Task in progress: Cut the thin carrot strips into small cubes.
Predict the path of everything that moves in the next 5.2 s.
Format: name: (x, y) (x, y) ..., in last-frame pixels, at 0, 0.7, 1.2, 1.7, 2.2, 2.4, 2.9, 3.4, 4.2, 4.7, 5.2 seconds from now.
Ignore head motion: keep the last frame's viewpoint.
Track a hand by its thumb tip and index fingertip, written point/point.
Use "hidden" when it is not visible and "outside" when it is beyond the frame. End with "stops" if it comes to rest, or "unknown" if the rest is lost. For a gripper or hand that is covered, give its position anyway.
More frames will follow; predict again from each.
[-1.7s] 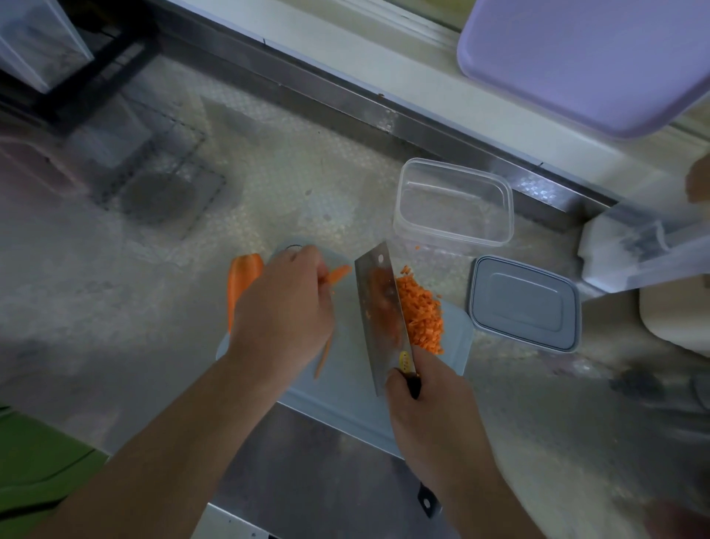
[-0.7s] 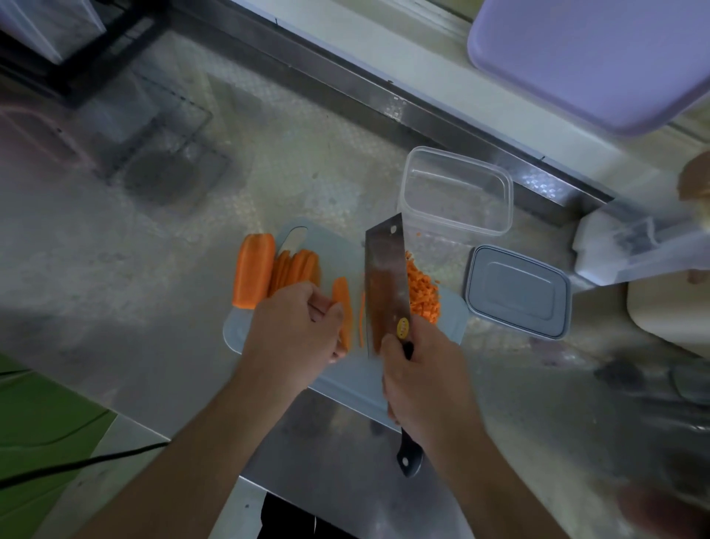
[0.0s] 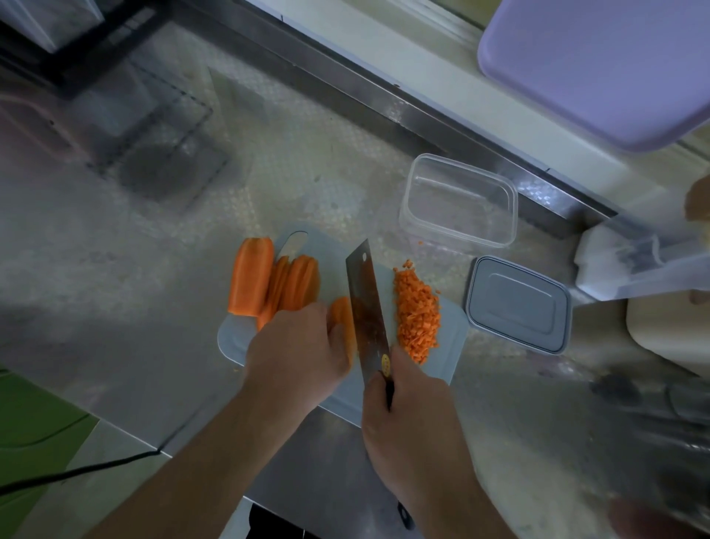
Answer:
cleaver with black handle: (373, 328) (364, 324) (362, 314) (359, 310) (353, 314) (357, 319) (349, 310) (351, 332) (354, 332) (346, 333) (347, 326)
right hand: (379, 375)/(388, 396) (372, 363)/(376, 389) (368, 355)/(368, 378) (362, 352)/(361, 370) (355, 358)/(351, 370) (362, 363)/(361, 382) (350, 358)/(347, 368) (360, 380)/(357, 402) (360, 377)/(360, 399) (355, 389)/(354, 408) (352, 379)/(351, 394)

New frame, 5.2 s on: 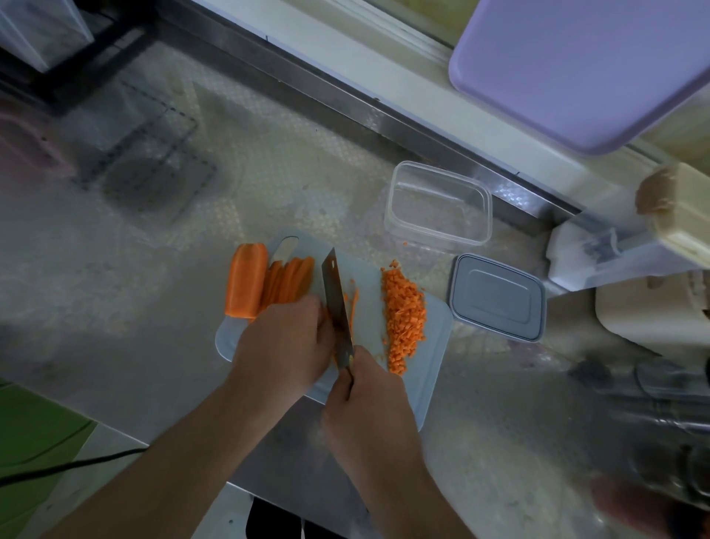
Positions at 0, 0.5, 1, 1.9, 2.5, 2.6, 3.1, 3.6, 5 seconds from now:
cleaver with black handle: (339, 322) (341, 323) (344, 332) (342, 327) (348, 335) (347, 336) (346, 336) (345, 339) (375, 323)
left hand: (330, 312)/(318, 328) (322, 338)/(327, 332) (320, 339)/(323, 334) (322, 340)/(325, 339) (319, 340)/(321, 338) (319, 340)/(320, 337) (318, 339)/(320, 338) (318, 339)/(318, 337) (334, 337)/(340, 329)
right hand: (347, 372)/(346, 385) (348, 369)/(348, 382) (350, 375)/(352, 396) (354, 366)/(347, 377) (358, 375)/(355, 395) (358, 376)/(355, 396) (356, 377)/(356, 398) (354, 380)/(352, 401) (372, 354)/(365, 374)

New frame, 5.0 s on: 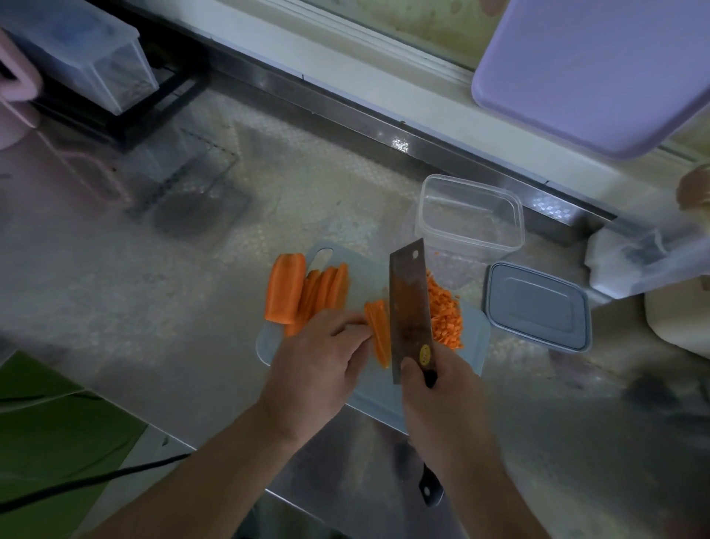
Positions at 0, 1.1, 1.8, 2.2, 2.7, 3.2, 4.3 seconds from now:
cleaver with black handle: (413, 325) (387, 321) (389, 323) (381, 328) (387, 321) (375, 323) (371, 326)
flat carrot slice: (338, 287) (336, 283) (345, 289) (352, 328) stops
left hand: (371, 339)/(376, 333) (332, 290)/(322, 286) (351, 286)/(339, 301) (345, 317)/(337, 330) (356, 333)/(354, 326) (355, 334)/(350, 336) (352, 333)/(347, 338)
right hand: (411, 356)/(405, 376) (389, 355)/(385, 378) (391, 360)/(390, 382) (386, 362)/(383, 383) (391, 355)/(388, 381) (382, 357)/(374, 381) (380, 362)/(367, 381)

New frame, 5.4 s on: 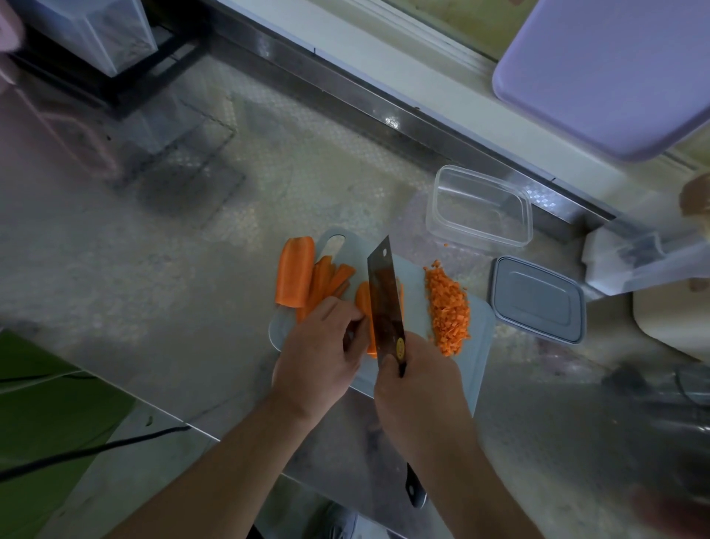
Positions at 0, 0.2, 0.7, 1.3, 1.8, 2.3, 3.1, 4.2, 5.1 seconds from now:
cleaver with black handle: (388, 316) (383, 313) (391, 298) (386, 318) (379, 291) (385, 316) (376, 291) (379, 314) (382, 311)
flat carrot slice: (365, 317) (365, 316) (369, 316) (365, 316) (362, 301) (363, 315) (360, 302) (362, 314) (362, 314)
right hand: (396, 349)/(385, 368) (390, 347)/(378, 361) (393, 335)/(384, 352) (391, 354)/(383, 374) (377, 330)/(369, 342) (390, 351)/(383, 368) (372, 328)/(363, 342) (382, 352)/(371, 362) (384, 349)/(378, 362)

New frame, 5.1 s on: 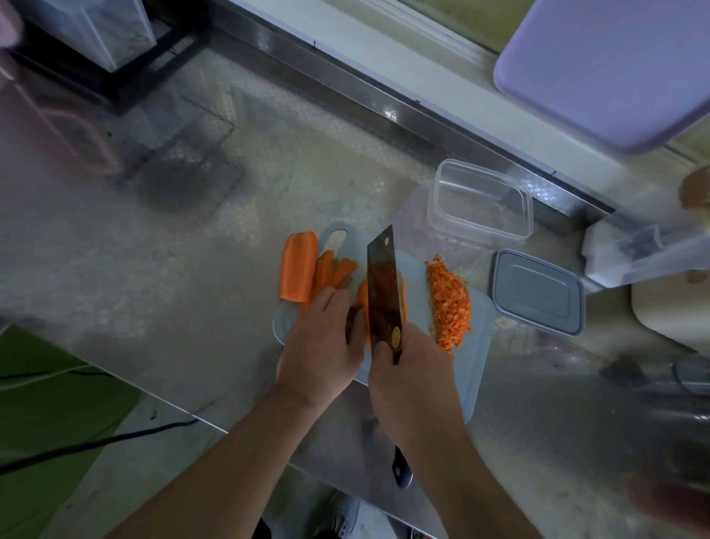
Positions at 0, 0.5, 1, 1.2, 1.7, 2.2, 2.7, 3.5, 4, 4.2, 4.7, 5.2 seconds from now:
cleaver with black handle: (385, 304) (383, 309) (376, 306) (375, 293) (389, 298) (379, 303) (371, 303) (425, 315) (452, 310) (446, 318) stops
flat carrot slice: (365, 308) (365, 310) (361, 294) (360, 294) (367, 309) (360, 297) (365, 302) (373, 310) hidden hidden hidden hidden
bunch of thin carrot strips: (403, 300) (403, 300) (403, 300) (403, 300) (403, 300) (403, 300) (403, 300) (403, 300) (434, 308) (452, 308) (485, 312) (479, 309)
left hand: (357, 310)/(357, 317) (357, 311)/(357, 318) (359, 312)/(359, 316) (360, 314)/(357, 317) (355, 312)/(358, 310) (355, 307)/(356, 312) (352, 307)/(356, 308) (361, 312)/(361, 309) (411, 315)/(371, 296) (413, 337)/(389, 314) (410, 316)/(407, 307) (400, 311)/(400, 307)
right hand: (387, 342)/(381, 355) (386, 345)/(378, 356) (375, 335)/(367, 351) (370, 325)/(363, 338) (389, 335)/(382, 341) (380, 339)/(374, 352) (371, 339)/(364, 349) (424, 346)/(421, 367) (453, 343)/(452, 365) (453, 351)/(448, 368) (458, 356)/(463, 374) (454, 356)/(454, 370)

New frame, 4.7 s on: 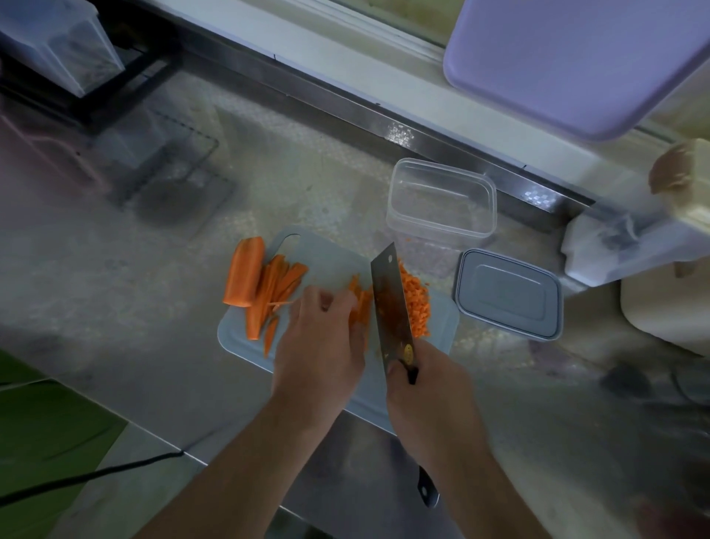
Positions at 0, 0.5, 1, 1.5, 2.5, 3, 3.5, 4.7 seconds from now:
cleaver with black handle: (394, 321) (391, 322) (388, 325) (391, 327) (402, 325) (388, 316) (385, 311) (376, 298)
bunch of thin carrot strips: (359, 306) (360, 304) (355, 307) (359, 305) (347, 310) (341, 310) (343, 303) (336, 301)
left hand: (355, 319)/(354, 309) (347, 314)/(348, 310) (363, 319)/(346, 298) (368, 317)/(353, 301) (337, 322)/(352, 299) (351, 321)/(353, 301) (350, 316)/(348, 313) (347, 315)/(347, 316)
right hand: (402, 360)/(402, 379) (398, 361)/(395, 376) (393, 366)/(393, 385) (396, 367)/(393, 385) (412, 364)/(417, 383) (399, 353)/(405, 373) (397, 352)/(404, 371) (388, 336)/(389, 357)

